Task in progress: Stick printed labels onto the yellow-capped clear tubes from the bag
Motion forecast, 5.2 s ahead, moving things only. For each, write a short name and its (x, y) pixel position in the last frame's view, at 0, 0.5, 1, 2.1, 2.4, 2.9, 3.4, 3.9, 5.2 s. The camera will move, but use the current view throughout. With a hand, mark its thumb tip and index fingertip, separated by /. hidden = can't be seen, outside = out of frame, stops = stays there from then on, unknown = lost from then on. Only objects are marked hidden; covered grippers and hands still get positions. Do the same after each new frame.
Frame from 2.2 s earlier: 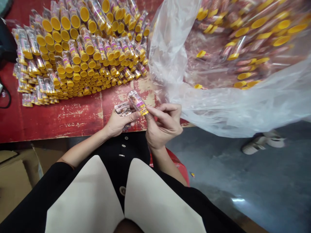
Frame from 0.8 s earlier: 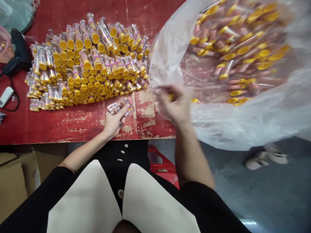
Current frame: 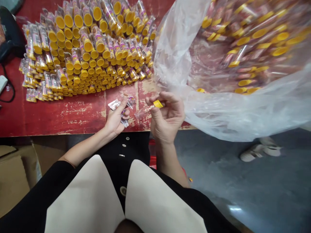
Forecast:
stack of printed labels: (119, 109) (121, 110) (123, 110) (124, 104) (125, 106) (123, 106) (111, 98) (116, 102) (118, 111)
yellow-capped clear tube: (150, 109) (144, 113) (147, 109) (140, 106) (140, 102) (135, 99) (143, 108) (135, 124) (149, 120)
left hand: (132, 96)/(127, 102) (134, 98)/(131, 105) (138, 98)/(134, 103) (136, 90)/(140, 97) (135, 92)/(142, 96) (135, 95)/(137, 100) (113, 82)/(116, 80) (124, 87)/(128, 92) (128, 94)/(129, 104)
right hand: (153, 107)/(161, 93) (142, 118)/(147, 117) (148, 114)/(155, 109) (138, 116)/(147, 107) (140, 114)/(146, 104) (137, 114)/(143, 98) (149, 118)/(152, 105) (144, 120)/(130, 109) (157, 122)/(153, 113)

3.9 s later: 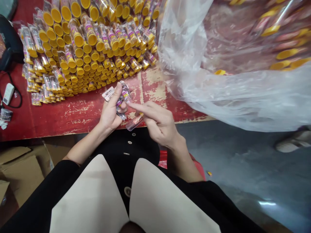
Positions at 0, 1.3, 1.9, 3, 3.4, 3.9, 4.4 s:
stack of printed labels: (114, 99) (118, 108) (123, 118) (122, 122) (125, 123) stops
yellow-capped clear tube: (136, 121) (152, 115) (149, 122) (142, 129) (144, 128) (145, 126) (146, 124)
left hand: (122, 81)/(127, 87) (127, 89)/(129, 100) (134, 106)/(133, 115) (137, 120)/(134, 123) (142, 123)/(137, 126) (139, 118)/(137, 121) (140, 120)/(140, 117)
right hand: (146, 116)/(130, 106) (162, 117)/(156, 107) (158, 124)/(155, 116) (148, 139)/(146, 136) (148, 138)/(152, 131) (149, 135)/(151, 130) (148, 133)/(147, 124)

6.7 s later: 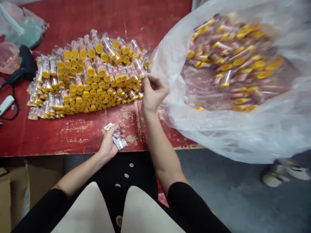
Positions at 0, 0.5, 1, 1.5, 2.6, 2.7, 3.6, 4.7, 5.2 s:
stack of printed labels: (116, 136) (109, 132) (116, 120) (114, 128) (116, 130) (114, 129) (119, 129) (120, 131) (122, 133)
yellow-capped clear tube: hidden hidden hidden (141, 124) (141, 130) (144, 134) (148, 134) (152, 148) (153, 146)
left hand: (119, 124)/(119, 123) (117, 124)/(115, 120) (130, 113)/(122, 120) (128, 118)/(121, 126) (128, 119)/(124, 125) (123, 115)/(120, 124) (137, 125)/(128, 125) (132, 128)/(126, 130) (135, 130)/(133, 133)
right hand: (142, 78)/(140, 80) (145, 64)/(143, 58) unknown

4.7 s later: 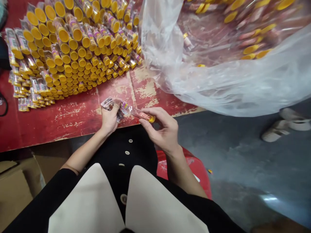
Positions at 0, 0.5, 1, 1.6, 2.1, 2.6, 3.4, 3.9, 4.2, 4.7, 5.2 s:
stack of printed labels: (110, 106) (113, 108) (108, 109) (110, 112) (109, 106) (121, 104) (120, 113) (120, 111) (119, 110) (115, 108) (114, 101)
yellow-capped clear tube: (144, 116) (145, 115) (146, 108) (143, 116) (137, 108) (146, 107) (134, 108) (132, 105) (130, 103) (117, 16) (118, 11)
yellow-capped clear tube: (188, 41) (188, 41) (188, 41) (188, 41) (188, 41) (188, 41) (188, 41) (188, 41) (188, 41) (188, 41) (167, 69)
left hand: (121, 98)/(117, 104) (125, 101)/(125, 106) (119, 102)/(119, 106) (119, 105)/(123, 111) (126, 99)/(125, 104) (140, 101)/(131, 102) (137, 113)/(133, 113) (136, 110)/(131, 114) (136, 109)/(131, 112) (116, 97)/(118, 94) (122, 89)/(121, 95)
right hand: (140, 122)/(141, 113) (134, 115)/(137, 113) (137, 113)/(140, 105) (134, 116)/(141, 113) (144, 115)/(143, 106) (147, 122)/(147, 106) (142, 118)/(144, 109) (139, 113)/(140, 108) (137, 111)/(138, 107) (123, 31)/(122, 33) unknown

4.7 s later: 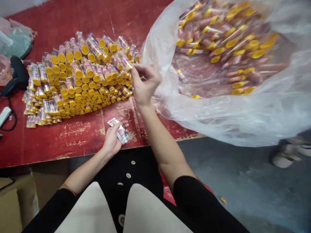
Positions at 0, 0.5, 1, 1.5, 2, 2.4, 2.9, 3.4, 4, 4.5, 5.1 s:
stack of printed labels: (119, 131) (119, 125) (119, 132) (120, 127) (121, 126) (123, 129) (124, 130) (140, 127) (128, 132) (118, 127) (111, 127)
yellow-capped clear tube: (182, 76) (166, 100) (148, 127) (155, 130) (166, 132) (162, 131) (147, 136) (155, 130) (145, 131) (133, 99) hidden
left hand: (120, 121)/(122, 118) (127, 116)/(125, 120) (131, 122)/(128, 123) (135, 120)/(129, 126) (133, 115)/(130, 118) (135, 120)/(133, 122) (142, 126)/(136, 126) (156, 130)/(145, 125) (144, 130)/(139, 130) (123, 114)/(124, 115) (117, 116)/(115, 118)

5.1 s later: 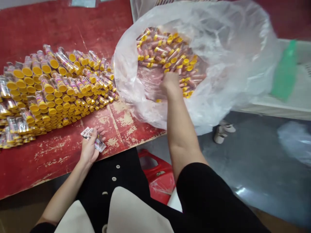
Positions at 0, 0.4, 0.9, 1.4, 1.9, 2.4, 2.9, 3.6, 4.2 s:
stack of printed labels: (93, 139) (104, 136) (95, 135) (94, 136) (102, 138) (104, 140) (105, 134) (106, 142) (104, 140)
yellow-capped clear tube: hidden hidden hidden hidden hidden hidden hidden (131, 139) (136, 144)
left hand: (98, 127)/(97, 129) (112, 126)/(108, 127) (101, 127)/(100, 132) (100, 129)/(100, 132) (109, 128)/(110, 129) (115, 131)/(111, 134) (115, 123)/(110, 127) (111, 128)/(111, 130) (117, 133)/(114, 131)
right hand: (159, 69)/(155, 75) (164, 83)/(169, 76) (145, 51)/(141, 44) (140, 60)/(142, 56) (150, 102)/(151, 92) (122, 137)/(123, 135) (141, 94)/(146, 94) (132, 144)/(138, 137) (140, 144)/(139, 140)

